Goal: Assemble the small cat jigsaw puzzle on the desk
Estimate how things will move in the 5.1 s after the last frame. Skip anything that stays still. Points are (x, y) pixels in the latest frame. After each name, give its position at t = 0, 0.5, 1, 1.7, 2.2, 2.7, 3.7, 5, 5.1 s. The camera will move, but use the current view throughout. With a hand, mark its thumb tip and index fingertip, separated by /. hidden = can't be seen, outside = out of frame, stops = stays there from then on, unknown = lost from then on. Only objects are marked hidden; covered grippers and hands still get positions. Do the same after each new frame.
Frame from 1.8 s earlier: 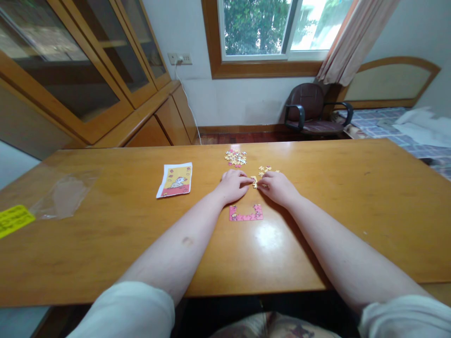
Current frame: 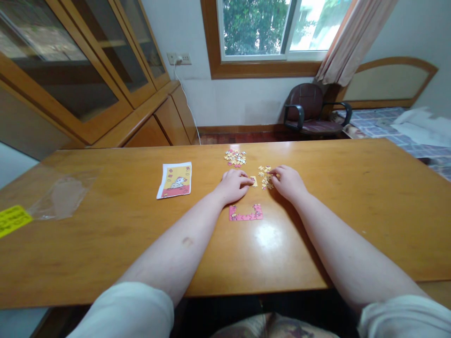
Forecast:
yellow puzzle piece: (268, 178) (269, 179) (262, 179) (256, 186) (254, 191) (253, 192) (254, 188) stops
right hand: (274, 176)/(269, 175) (274, 180)/(268, 180) (268, 181)/(260, 181) (262, 187)/(258, 185) (258, 191)/(257, 191) (256, 194)/(256, 194) (258, 188)/(258, 188) stops

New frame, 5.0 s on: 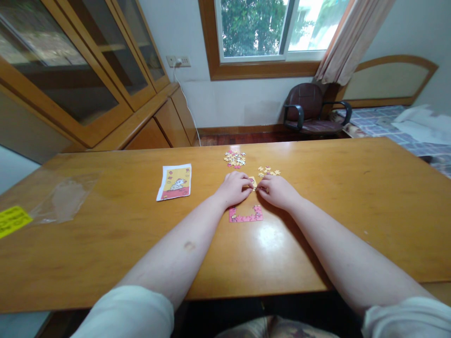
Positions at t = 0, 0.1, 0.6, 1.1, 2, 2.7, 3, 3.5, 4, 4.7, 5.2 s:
left hand: (251, 190)/(253, 190) (251, 189)/(253, 190) (250, 188)/(253, 189) (251, 189)/(255, 187) (252, 190)/(257, 188) (251, 192)/(257, 191) (251, 191)/(257, 190) (230, 171)/(233, 168) (224, 158)/(225, 153) (226, 185)/(232, 182) (229, 186)/(233, 182)
right hand: (260, 189)/(258, 191) (260, 189)/(258, 191) (260, 187)/(258, 189) (265, 183)/(265, 186) (280, 173)/(279, 175) (273, 172)/(269, 167) (273, 174)/(268, 168) (274, 175)/(266, 171) (275, 175)/(267, 171) (277, 172)/(274, 172) (277, 169)/(276, 169)

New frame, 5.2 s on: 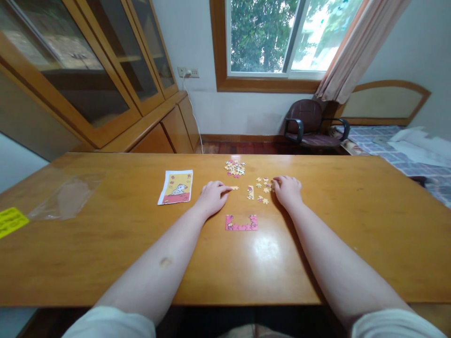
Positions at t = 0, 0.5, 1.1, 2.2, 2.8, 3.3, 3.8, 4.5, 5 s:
yellow puzzle piece: (260, 198) (260, 198) (260, 198) (260, 198) (260, 198) (260, 199) (244, 205) (240, 203) (230, 193)
left hand: (227, 194)/(232, 190) (225, 191)/(229, 189) (221, 187)/(225, 188) (226, 190)/(228, 189) (225, 190)/(228, 190) (225, 190)/(229, 189) (226, 191)/(229, 190) (239, 205)/(238, 204) (230, 193)/(229, 192)
right hand: (274, 181)/(273, 181) (287, 182)/(282, 179) (275, 192)/(273, 193) (269, 185)/(269, 185) (272, 185)/(270, 185) (259, 201)/(260, 200) (250, 205)/(245, 204) (247, 208)/(245, 204) (249, 204)/(249, 203)

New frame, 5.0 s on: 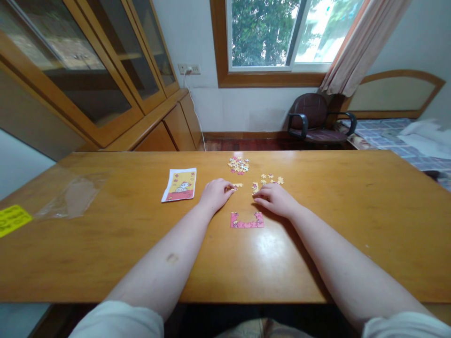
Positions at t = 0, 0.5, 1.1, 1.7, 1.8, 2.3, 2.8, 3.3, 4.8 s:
right hand: (254, 201)/(253, 200) (254, 200)/(253, 200) (254, 200)/(253, 200) (254, 200)/(253, 200) (254, 200)/(253, 200) (257, 196)/(256, 197) (253, 204)/(252, 197) (291, 177)/(286, 176) (280, 183)/(279, 184)

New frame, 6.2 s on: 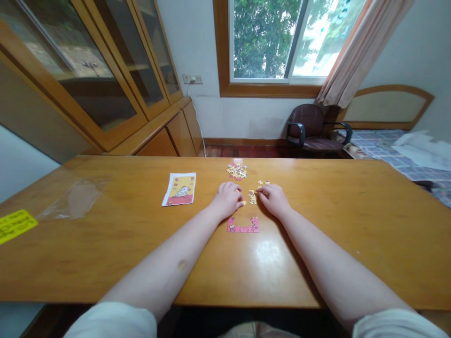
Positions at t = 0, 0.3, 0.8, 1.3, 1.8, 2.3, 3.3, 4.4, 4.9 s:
yellow puzzle piece: (244, 202) (247, 192) stops
left hand: (244, 203)/(242, 203) (247, 194)/(245, 194) (247, 192)/(245, 192) (247, 192)/(245, 192) (247, 192)/(245, 192) (248, 194)/(248, 193) (206, 199)/(193, 194) (228, 196)/(233, 191) (244, 219)/(246, 220)
right hand: (259, 193)/(256, 194) (258, 193)/(256, 195) (256, 195)/(254, 196) (254, 196)/(252, 196) (251, 198)/(249, 194) (257, 193)/(255, 192) (248, 206)/(246, 194) (278, 186)/(275, 188) (270, 192)/(264, 187)

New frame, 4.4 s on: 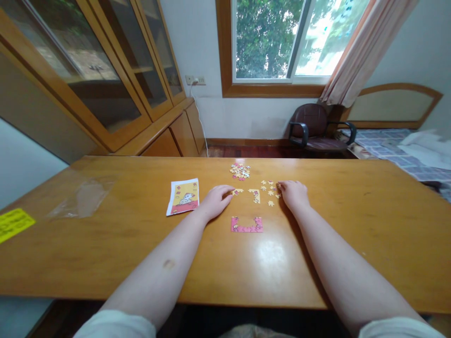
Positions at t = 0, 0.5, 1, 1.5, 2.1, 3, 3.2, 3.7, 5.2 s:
yellow puzzle piece: (271, 192) (269, 191) (256, 212) (257, 213) (257, 215) (257, 215) (257, 215) hidden hidden
yellow puzzle piece: (271, 203) (271, 203) hidden hidden (268, 200) (252, 207) (246, 208) (235, 211) (234, 214)
left hand: (231, 195)/(236, 191) (247, 219)/(249, 220) (258, 250)/(261, 236) (258, 249)/(262, 237) (258, 243)/(262, 236) (250, 213)/(250, 212) (246, 211)/(247, 206) (234, 209)/(236, 209) (233, 203)/(237, 198)
right hand: (281, 187)/(278, 188) (273, 192)/(267, 187) (258, 214)/(257, 211) (260, 213)/(254, 212) (269, 199)/(267, 199) (255, 210)/(252, 210) (254, 208)/(252, 205) (236, 241)/(237, 227) (243, 223)/(249, 214)

